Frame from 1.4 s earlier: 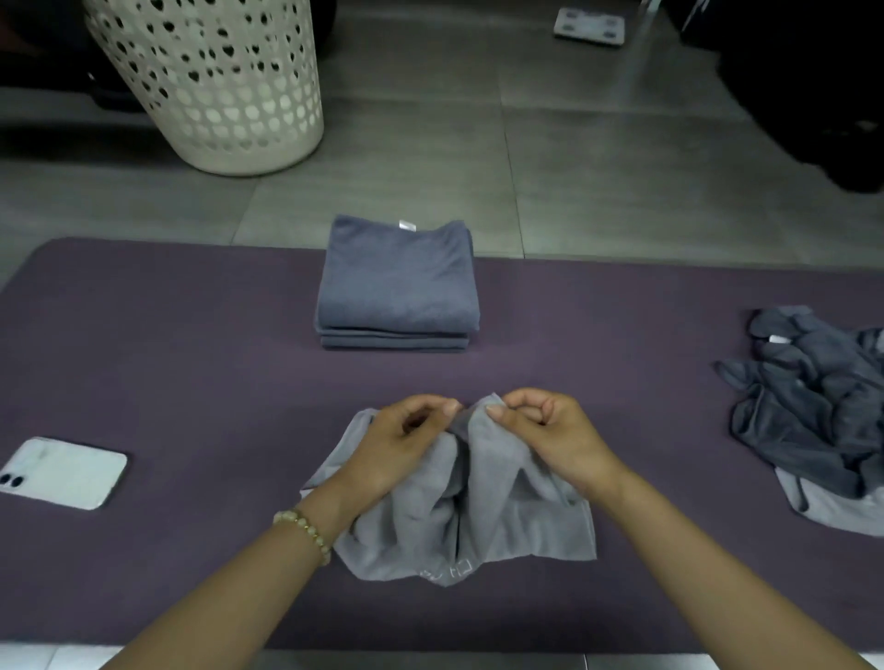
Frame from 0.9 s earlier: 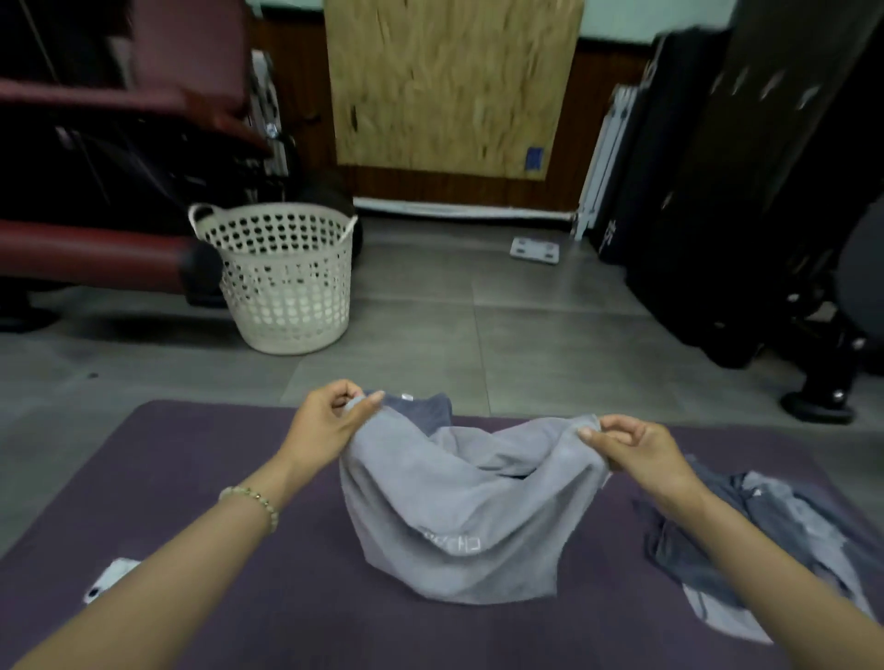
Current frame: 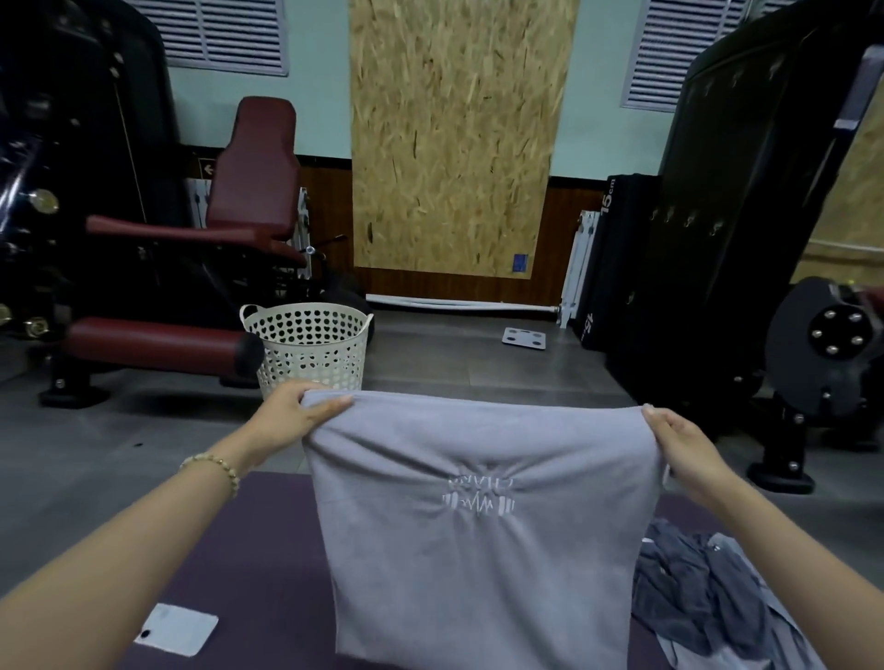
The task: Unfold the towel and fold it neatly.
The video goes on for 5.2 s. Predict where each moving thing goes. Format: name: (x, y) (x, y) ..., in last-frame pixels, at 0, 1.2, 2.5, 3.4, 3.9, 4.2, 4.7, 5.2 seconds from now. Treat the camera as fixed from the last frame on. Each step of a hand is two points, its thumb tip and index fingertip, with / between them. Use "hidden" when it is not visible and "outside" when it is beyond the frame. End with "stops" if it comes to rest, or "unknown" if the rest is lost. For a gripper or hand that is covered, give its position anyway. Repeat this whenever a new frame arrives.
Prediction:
light grey towel with logo: (481, 525) (439, 618) (432, 662) (433, 625) (431, 632) stops
left hand: (354, 399)/(338, 417) (352, 584)/(345, 597) (352, 568)/(345, 574) (372, 586)/(372, 592) (355, 575)/(353, 592) (355, 578)/(352, 592) (340, 626)/(335, 652) (340, 641)/(326, 647)
right hand: (645, 403)/(630, 420) (543, 593)/(545, 605) (527, 579)/(528, 587) (510, 603)/(512, 602) (518, 594)/(523, 613) (518, 596)/(522, 611) (523, 649)/outside (521, 639)/(532, 637)

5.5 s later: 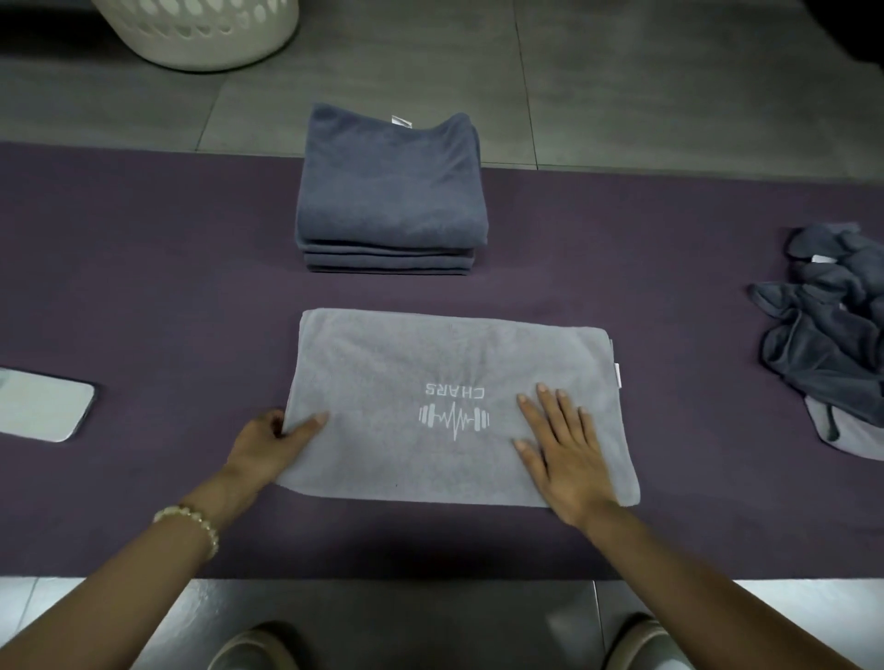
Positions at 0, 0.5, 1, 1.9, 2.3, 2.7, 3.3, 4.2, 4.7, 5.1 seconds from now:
light grey towel with logo: (456, 410) (502, 409) (520, 421) (528, 424) (519, 426) (504, 443) (445, 355) (443, 410) (418, 164) (403, 194)
left hand: (328, 415)/(310, 424) (459, 387)/(462, 326) (485, 420)/(475, 369) (524, 359)/(505, 313) (536, 359)/(508, 332) (535, 382)/(534, 372) (398, 337)/(410, 313) (392, 406)/(391, 410) (324, 120)/(307, 72) (305, 212)/(299, 215)
right hand: (523, 439)/(526, 390) (575, 388)/(548, 392) (567, 383)/(567, 396) (603, 420)/(627, 444) (589, 406)/(611, 409) (588, 442)/(577, 434) (545, 324)/(520, 302) (490, 413)/(494, 414) (499, 111)/(508, 74) (462, 221)/(482, 197)

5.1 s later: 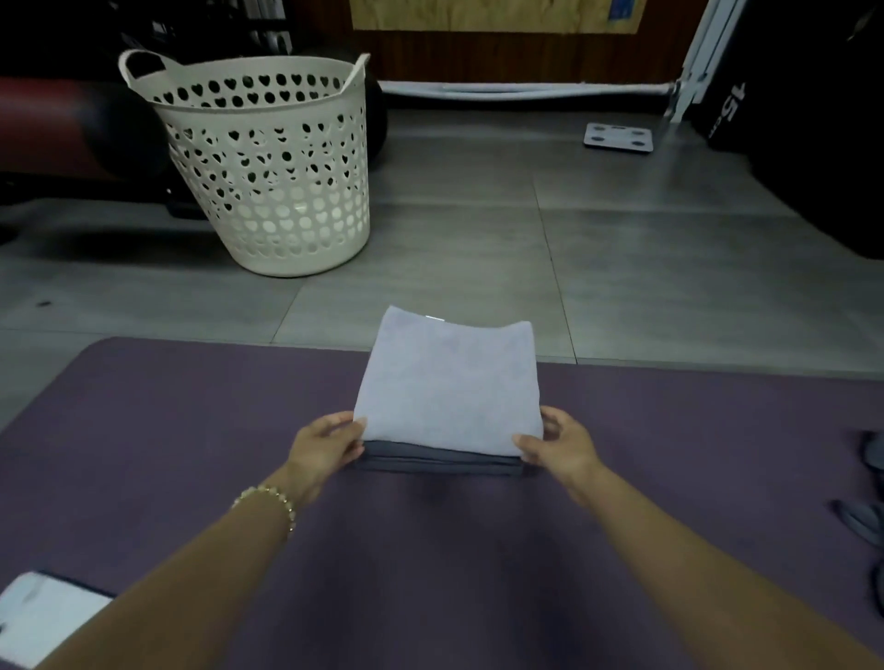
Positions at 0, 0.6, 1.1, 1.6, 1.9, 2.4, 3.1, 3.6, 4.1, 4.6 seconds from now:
light grey towel with logo: (450, 387) (431, 377) stops
dark blue-grey towel: (867, 518) (867, 518) (867, 518) outside outside outside outside (696, 475) hidden outside
left hand: (364, 428)/(356, 424) (530, 449)/(502, 403) (849, 610)/(791, 551) (873, 655)/(819, 593) (871, 646)/(814, 592) outside unknown
right hand: (514, 440)/(531, 411) (706, 509)/(703, 463) outside outside outside outside unknown

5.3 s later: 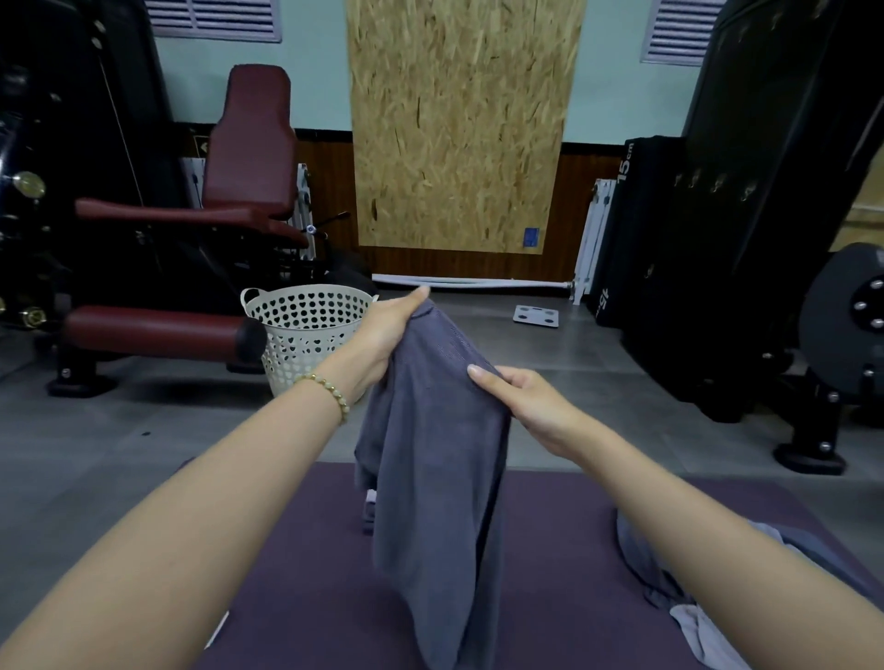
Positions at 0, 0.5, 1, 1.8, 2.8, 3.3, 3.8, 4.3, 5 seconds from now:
dark blue-grey towel: (435, 477) (475, 449) (433, 527) (419, 586) (533, 558) (579, 554) (517, 578) (524, 583) (513, 597)
left hand: (432, 284)/(439, 310) (314, 245)/(336, 272) (311, 385)/(322, 398) (470, 579)/(473, 587) (593, 473)/(591, 483) (585, 445)/(592, 451) (619, 613)/(611, 608) (633, 631)/(643, 644) (604, 649)/(606, 651)
right hand: (470, 371)/(454, 382) (600, 347)/(605, 390) (538, 395)/(534, 418) (495, 613)/(499, 610) (562, 585)/(572, 581) (642, 586)/(632, 578) (678, 658)/(686, 660) (669, 634)/(684, 642) (695, 662)/(703, 668)

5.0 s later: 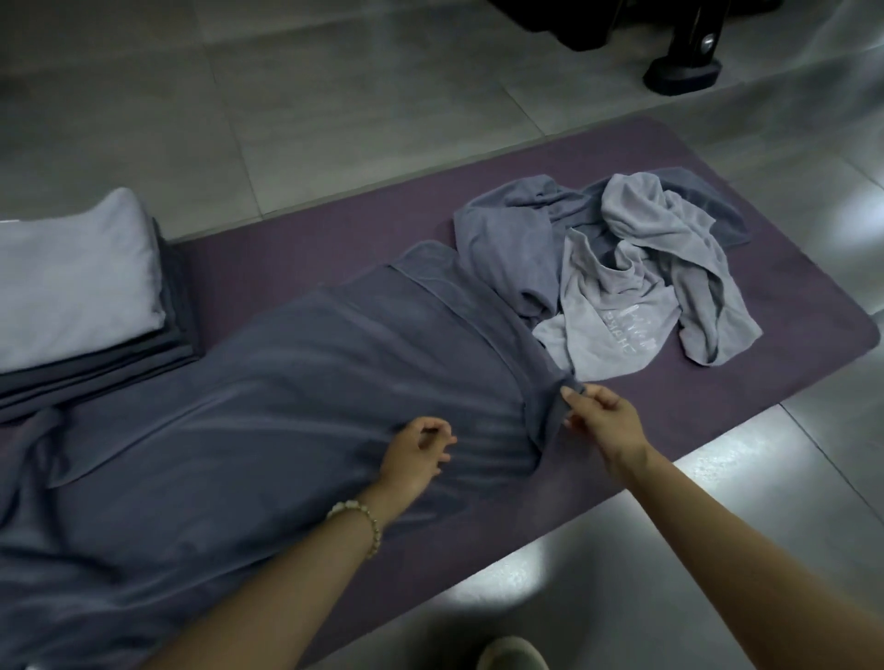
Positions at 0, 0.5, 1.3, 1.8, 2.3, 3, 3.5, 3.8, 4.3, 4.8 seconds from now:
dark blue-grey towel: (283, 435) (223, 477) (153, 478) (68, 567) (56, 539) (246, 466) (184, 494) (172, 503) (201, 478) (234, 459)
left hand: (446, 429)/(449, 431) (79, 590)/(20, 580) outside outside outside (224, 476)/(211, 501) (137, 435)/(168, 488) (118, 475)/(167, 470) (223, 477)/(244, 478) (335, 451)/(301, 449)
right hand: (564, 393)/(574, 400) (330, 442)/(339, 428) outside/(24, 501) outside (62, 502)/(62, 503) (342, 437)/(330, 405) (246, 479)/(259, 480) (176, 478)/(179, 491) (362, 468)/(372, 482) (376, 468)/(371, 479)

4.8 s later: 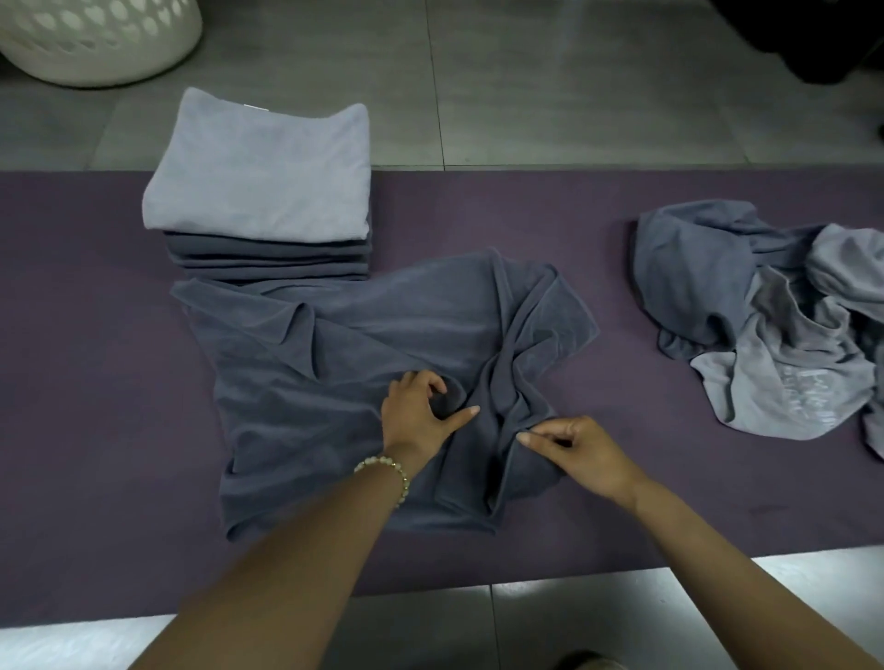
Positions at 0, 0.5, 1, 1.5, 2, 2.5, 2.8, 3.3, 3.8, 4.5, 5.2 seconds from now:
dark blue-grey towel: (394, 380) (386, 382) (326, 393) (324, 400) (333, 398) (360, 390) (356, 394) (327, 386) (258, 404) (259, 414) hidden
left hand: (476, 407)/(443, 393) (426, 366)/(422, 389) (341, 364)/(343, 407) (334, 377)/(358, 393) (252, 353)/(254, 392) (287, 355)/(269, 372) (275, 338)/(276, 360) (270, 314)/(264, 339) (301, 335)/(301, 347) (317, 377)/(330, 367) unknown
right hand: (520, 438)/(515, 446) (478, 412)/(471, 422) (337, 419)/(326, 411) (328, 363)/(337, 367) (423, 385)/(424, 369) (491, 362)/(521, 361) (495, 353)/(499, 361) (378, 359)/(375, 322) (305, 373)/(309, 363) (306, 356)/(306, 330) unknown

